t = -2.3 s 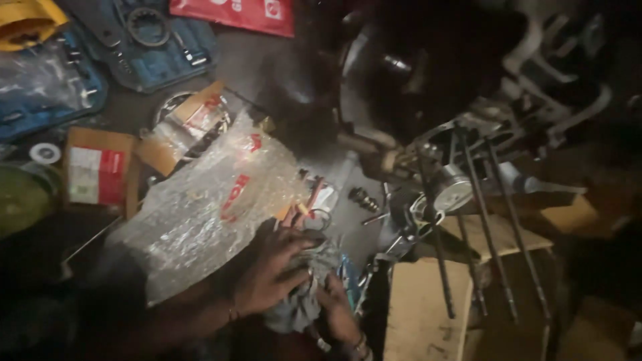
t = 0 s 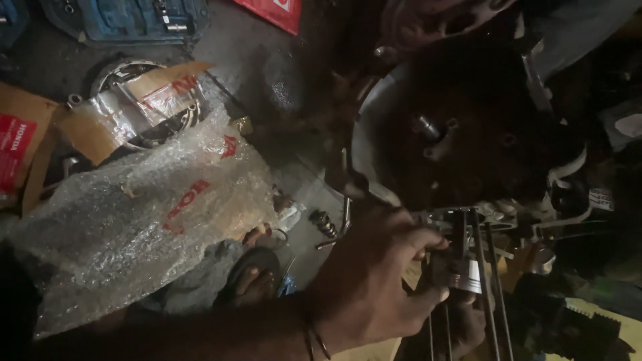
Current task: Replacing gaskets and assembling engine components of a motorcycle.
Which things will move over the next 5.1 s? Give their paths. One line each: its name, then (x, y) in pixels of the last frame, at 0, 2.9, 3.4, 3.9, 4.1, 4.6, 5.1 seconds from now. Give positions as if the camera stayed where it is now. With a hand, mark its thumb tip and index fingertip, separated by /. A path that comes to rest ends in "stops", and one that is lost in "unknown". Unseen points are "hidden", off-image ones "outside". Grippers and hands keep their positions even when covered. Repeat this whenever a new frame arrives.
silver piston: (461, 275) (464, 270) (454, 263) (447, 266) (455, 279) (461, 275) (465, 277)
left hand: (441, 296)/(434, 251) (455, 294)/(424, 254) (453, 287)/(428, 252) (464, 301)/(443, 269) (485, 321)/(470, 274) (491, 322)/(494, 281) (489, 316)/(500, 282)

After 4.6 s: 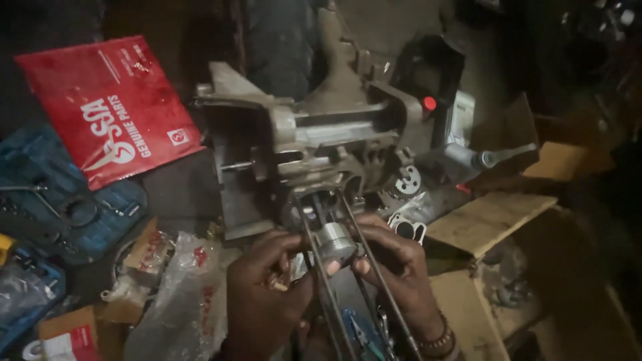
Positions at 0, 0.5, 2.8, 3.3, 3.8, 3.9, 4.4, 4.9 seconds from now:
grey cloth rag: (258, 358) (258, 358) hidden hidden outside outside outside outside
clear gasket packet with white card: hidden hidden outside outside outside outside outside (287, 348)
left hand: (331, 273)/(313, 242) (333, 268)/(322, 238) outside outside outside outside (166, 331)/(160, 295) outside/(310, 346)
right hand: (355, 267)/(345, 232) (368, 267)/(352, 229) unknown

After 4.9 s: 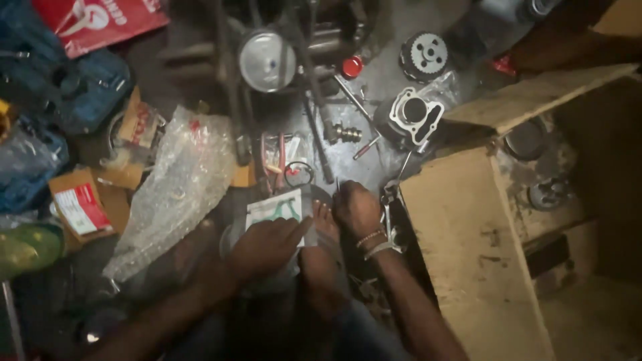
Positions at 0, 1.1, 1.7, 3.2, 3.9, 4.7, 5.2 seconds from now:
grey cloth rag: (263, 276) (263, 276) (268, 294) (269, 301) stops
green-blue cylinder base gasket: (279, 212) hidden hidden (247, 225) (246, 231) (256, 232) (270, 235)
clear gasket packet with white card: (274, 213) (240, 217) hidden (231, 227) (230, 235) (242, 235) (262, 235)
left hand: (291, 247)/(306, 220) (256, 250)/(258, 210) (258, 177)/(250, 150) (234, 184)/(226, 179) (238, 185)/(224, 180) (255, 199)/(255, 183) (270, 215)/(266, 206)
right hand: (334, 191)/(340, 189) (295, 183)/(298, 177) (285, 275)/(270, 261) (255, 214)/(243, 185) (262, 214)/(245, 187) (297, 193)/(295, 172) (287, 223)/(294, 208)

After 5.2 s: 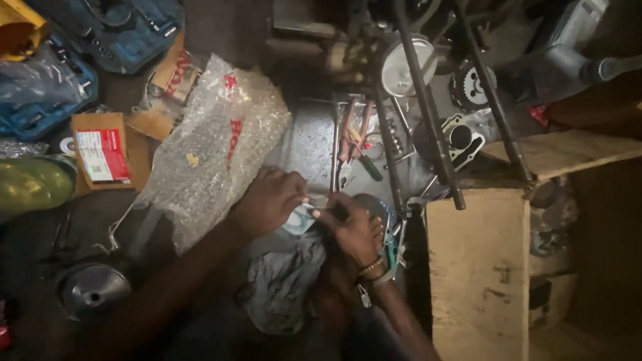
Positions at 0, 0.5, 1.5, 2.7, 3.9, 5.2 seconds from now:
green-blue cylinder base gasket: (299, 221) (290, 221) (303, 221) (290, 222) (300, 220) (395, 197)
clear gasket packet with white card: (300, 218) (290, 221) (299, 211) (296, 211) (293, 217) (219, 140)
left hand: (303, 201)/(301, 191) (280, 176)/(284, 176) (191, 159)/(215, 151) (262, 213)/(279, 213) (262, 215)/(281, 217) (228, 170)/(189, 129)
right hand: (317, 212)/(326, 199) (313, 218)/(317, 217) (343, 220)/(341, 217) (322, 225)/(325, 220) (332, 218)/(338, 212) (449, 201)/(440, 186)

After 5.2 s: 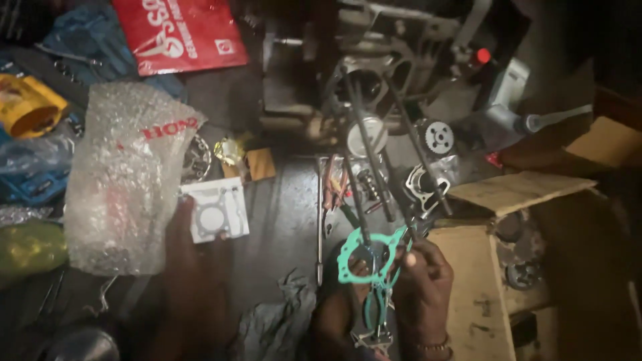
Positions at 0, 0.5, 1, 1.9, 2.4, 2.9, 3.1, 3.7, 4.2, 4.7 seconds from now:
green-blue cylinder base gasket: (369, 256) (447, 297) (394, 322) (412, 257) (410, 258) (406, 253) (403, 251) (404, 250) (402, 239) (387, 214)
clear gasket packet with white card: (216, 210) (201, 225) stops
left hand: (223, 236)/(194, 203) (252, 279)/(241, 233) outside/(313, 352) (355, 279)/(348, 260) (352, 279)/(347, 256) (353, 267)/(351, 249) (355, 264)/(352, 244) (350, 256)/(350, 236) (354, 257)/(349, 242) (341, 234)/(339, 214)
right hand: (414, 258)/(407, 244) (503, 280)/(490, 270) (471, 319)/(451, 308) (455, 260)/(453, 249) (453, 260)/(451, 253) (441, 249)/(440, 245) (438, 246)/(436, 244) (416, 258)/(416, 247) (414, 242)/(413, 226) (410, 214)/(411, 207)

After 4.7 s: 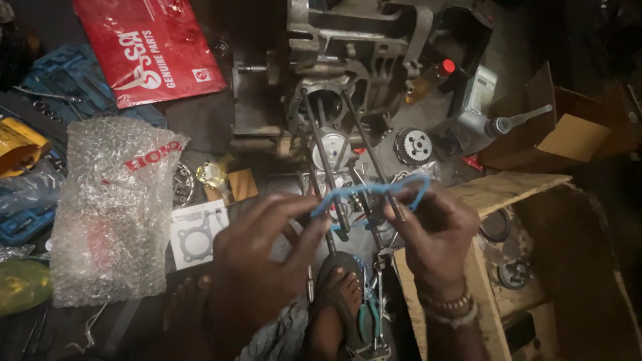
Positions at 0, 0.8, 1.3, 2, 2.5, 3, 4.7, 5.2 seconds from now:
silver piston: (331, 151) (331, 151) (332, 138) (331, 139) (331, 146) stops
green-blue cylinder base gasket: (366, 201) (342, 143) (338, 131) (333, 112) (331, 110) (326, 104) (261, 121) (261, 121)
Honda bubble wrap bag: (115, 210) (115, 210) (115, 210) (115, 210) (115, 210) (115, 210) (94, 220) (92, 180)
left hand: (324, 222)/(320, 203) (325, 159)/(305, 143) (326, 145)/(311, 130) (332, 152)/(313, 130) (295, 120)/(294, 105) (290, 119)/(275, 96) (103, 283)/(123, 281) (91, 211)/(78, 201)
right hand: (389, 199)/(390, 192) (361, 156)/(361, 146) (357, 147)/(359, 133) (350, 121)/(354, 113) (356, 113)/(361, 98) (365, 119)/(381, 101) unknown

